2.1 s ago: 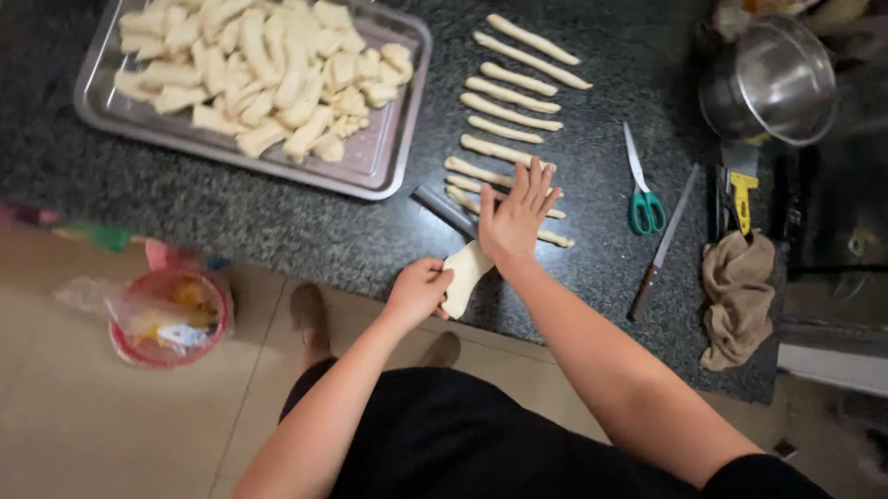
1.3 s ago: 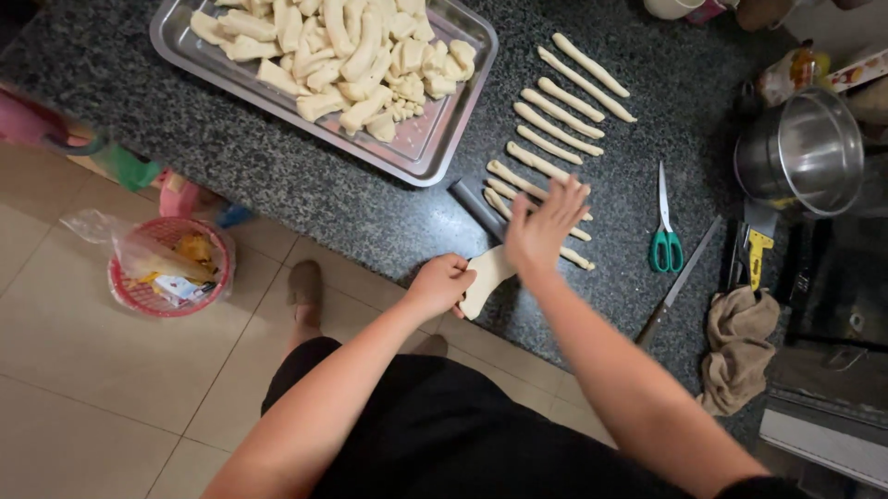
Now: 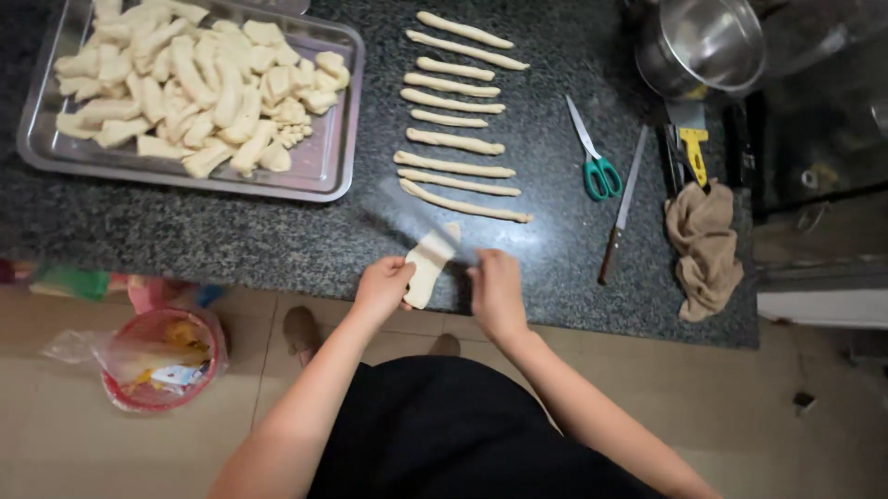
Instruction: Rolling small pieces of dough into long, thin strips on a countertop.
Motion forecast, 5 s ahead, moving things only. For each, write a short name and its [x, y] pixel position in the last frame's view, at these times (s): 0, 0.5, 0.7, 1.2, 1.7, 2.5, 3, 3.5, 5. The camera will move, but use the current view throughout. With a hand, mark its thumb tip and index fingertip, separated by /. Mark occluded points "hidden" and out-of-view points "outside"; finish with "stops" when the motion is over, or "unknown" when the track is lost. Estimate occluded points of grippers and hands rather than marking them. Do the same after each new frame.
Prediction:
gray rolling pin: [438, 243] [568, 219] [572, 218] [574, 215] [572, 215] [575, 215] [573, 214] [575, 215] [431, 235]
piece of pale dough: [429, 263] [452, 234] [418, 209] [433, 249] [425, 249] [431, 242] [430, 242] [426, 249] [412, 245]
left hand: [414, 267]/[407, 268] [429, 215]/[430, 223] [413, 208]/[403, 210] [452, 260]/[439, 271] [482, 300]/[476, 304] [438, 256]/[437, 257] [440, 256]/[436, 258] [419, 288]/[426, 280] [415, 291]/[427, 267]
right hand: [469, 269]/[471, 252] [563, 253]/[580, 242] [568, 250]/[583, 241] [569, 249]/[584, 240] [568, 249]/[583, 239] [570, 248]/[585, 239] [568, 248]/[583, 238] [570, 248]/[584, 238] [426, 236]/[435, 199]

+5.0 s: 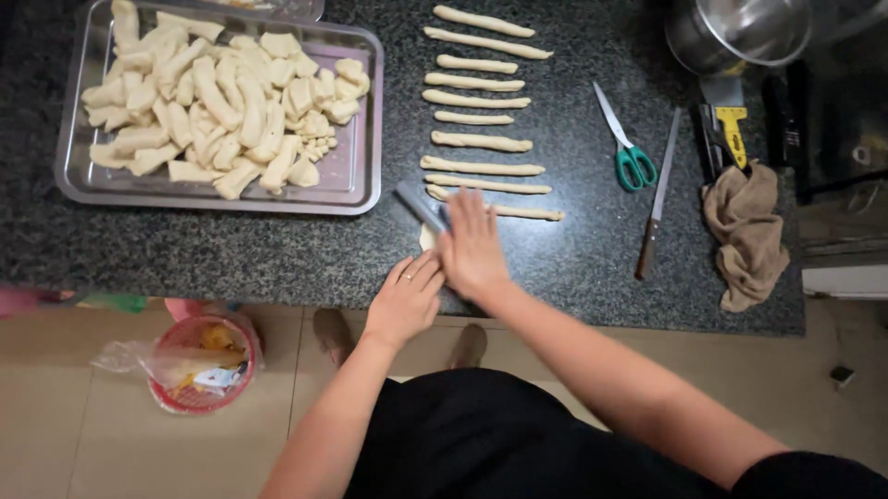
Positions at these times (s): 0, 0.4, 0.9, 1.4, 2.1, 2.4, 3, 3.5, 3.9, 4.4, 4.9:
gray rolling pin: [447, 236] [449, 235] [452, 229] [452, 225] [568, 190] [606, 177] stops
piece of pale dough: [429, 244] [438, 253] [446, 257] [448, 255] [458, 259] [458, 259] [458, 259] [451, 266] [451, 234] [447, 255] [440, 240]
left hand: [433, 292]/[444, 267] [435, 292]/[448, 270] [433, 291]/[446, 270] [423, 276]/[439, 252] [423, 247]/[424, 218] [421, 243]/[424, 217] [419, 245]/[427, 217] [436, 255]/[427, 226] [457, 258]/[441, 230] [449, 270]/[429, 233] [455, 269]/[440, 239]
right hand: [443, 235]/[450, 197] [447, 228]/[456, 188] [455, 221]/[464, 179] [449, 242]/[473, 216] [569, 219]/[582, 221] [601, 187]/[616, 190] [507, 222]/[492, 208] [440, 248]/[429, 217] [463, 257]/[441, 233] [451, 260]/[440, 222] [470, 260]/[451, 240]

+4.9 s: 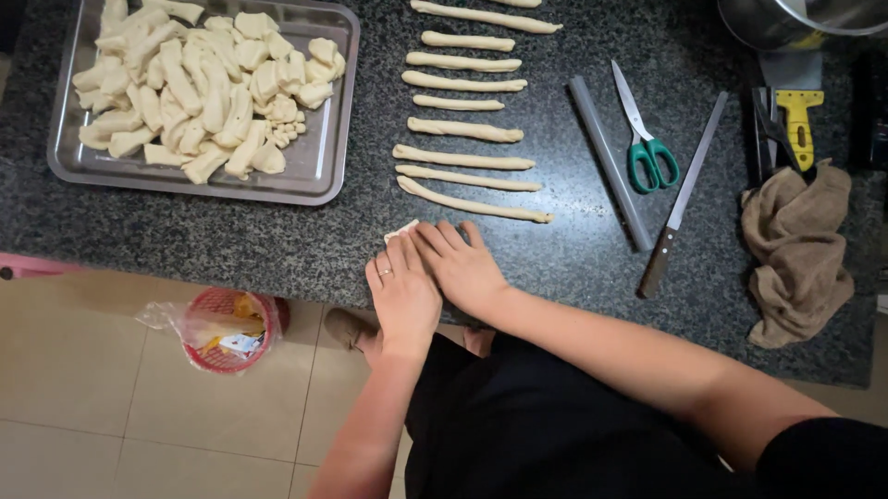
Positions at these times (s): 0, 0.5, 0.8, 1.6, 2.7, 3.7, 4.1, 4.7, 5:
piece of pale dough: [404, 233] [416, 259] [407, 239] [409, 242] [415, 251] [425, 271] stops
left hand: [421, 265]/[407, 231] [421, 276]/[403, 233] [422, 276]/[411, 240] [422, 285]/[409, 243] [426, 294]/[415, 252] [424, 290]/[414, 249] [430, 306]/[420, 265] [425, 302]/[419, 264] [433, 312]/[427, 272]
right hand: [431, 258]/[411, 234] [423, 269]/[410, 226] [434, 266]/[417, 240] [428, 281]/[417, 240] [434, 283]/[421, 252] [448, 270]/[425, 251] [452, 278]/[428, 263] [447, 277]/[424, 259] [458, 285]/[432, 268]

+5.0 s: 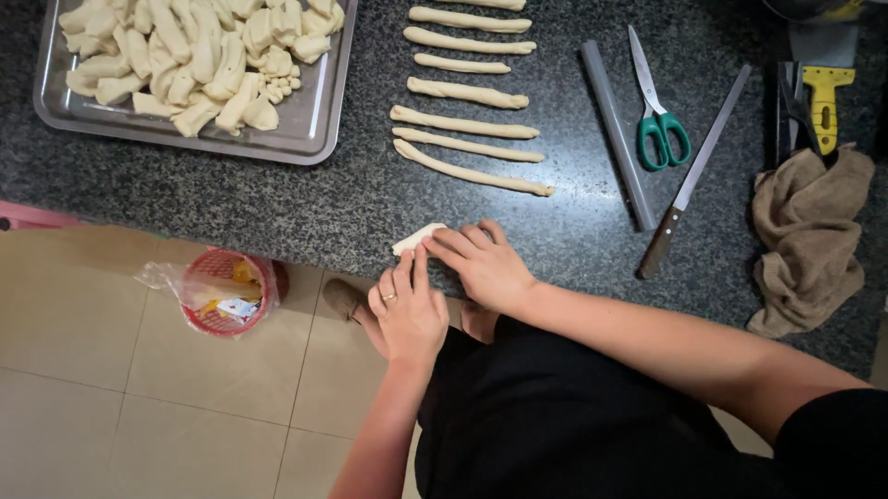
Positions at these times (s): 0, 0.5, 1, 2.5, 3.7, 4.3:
piece of pale dough: [418, 238] [417, 243] [423, 248] [443, 265] hidden hidden
left hand: [429, 287]/[423, 245] [426, 285]/[422, 244] [432, 297]/[427, 256] [441, 276]/[435, 256] [498, 260]/[476, 206] [516, 231]/[485, 162]
right hand: [454, 259]/[428, 241] [455, 259]/[427, 240] [459, 266]/[433, 252] [454, 273]/[440, 235] [472, 238]/[469, 187] [489, 200]/[509, 158]

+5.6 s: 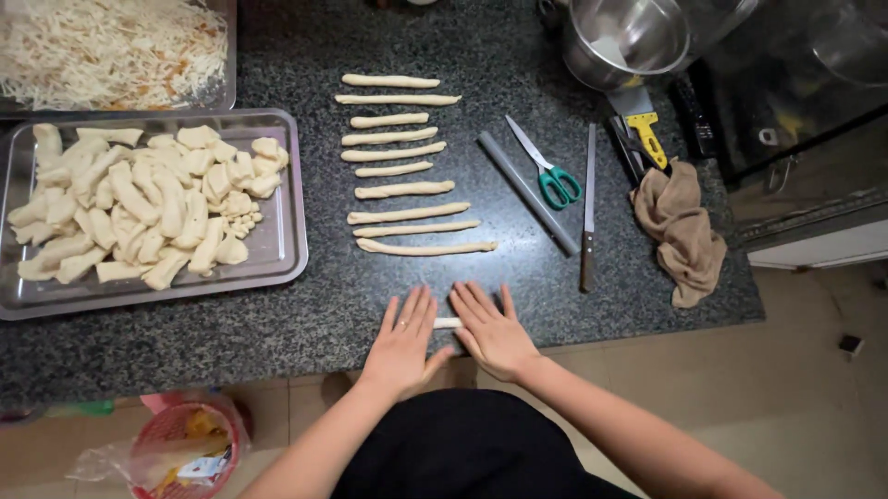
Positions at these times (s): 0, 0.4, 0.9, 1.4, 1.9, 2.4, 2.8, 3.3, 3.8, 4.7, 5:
piece of pale dough: [447, 323] [457, 290] [447, 299] [440, 298] [453, 293] [451, 291] [450, 290] [451, 297] [447, 303] [466, 307] [450, 280]
left hand: [453, 353]/[433, 300] [451, 277]/[414, 235] [431, 303]/[413, 266] [406, 306]/[387, 273] [410, 266]/[392, 223] [451, 305]/[449, 265] [426, 255]/[426, 218] [411, 272]/[407, 235] [405, 288]/[391, 249] [450, 308]/[453, 304] [423, 282]/[435, 274]
right hand: [458, 333]/[453, 294] [470, 264]/[492, 229] [478, 282]/[503, 246] [478, 286]/[519, 249] [492, 246]/[516, 216] [454, 303]/[451, 263] [462, 254]/[477, 217] [474, 263]/[487, 225] [476, 282]/[491, 242] [478, 317]/[478, 304] [475, 285]/[466, 277]

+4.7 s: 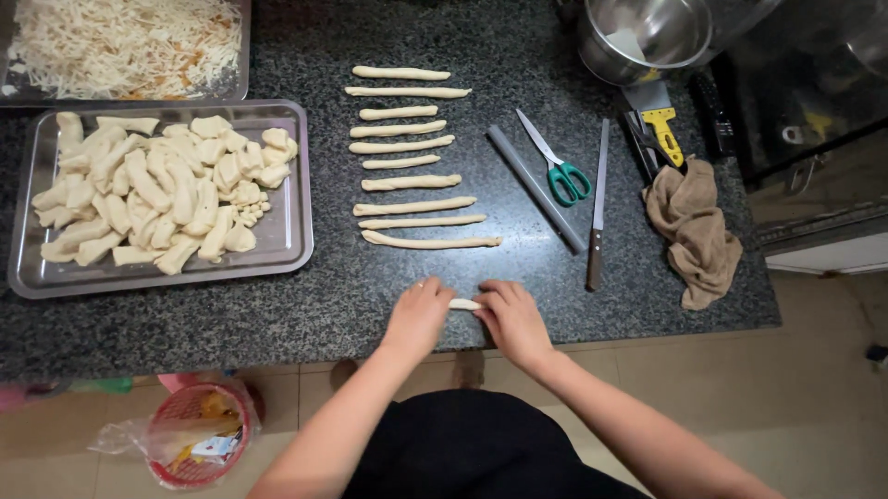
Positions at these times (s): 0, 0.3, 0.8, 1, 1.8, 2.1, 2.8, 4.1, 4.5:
piece of pale dough: [463, 304] [446, 276] [441, 274] [439, 278] [433, 293] [440, 291] [435, 282] [418, 289] [428, 303]
left hand: [447, 304]/[450, 301] [419, 278]/[431, 270] [425, 246]/[424, 217] [431, 246]/[424, 214] [434, 300]/[432, 260] [431, 280]/[408, 243] [400, 264]/[370, 226] [400, 268]/[373, 225] [404, 298]/[387, 261]
right hand: [475, 315]/[475, 301] [472, 282]/[462, 274] [455, 251]/[448, 227] [432, 248]/[426, 216] [446, 294]/[436, 260] [456, 286]/[450, 256] [469, 259]/[495, 221] [431, 288]/[429, 251] [451, 314]/[445, 278]

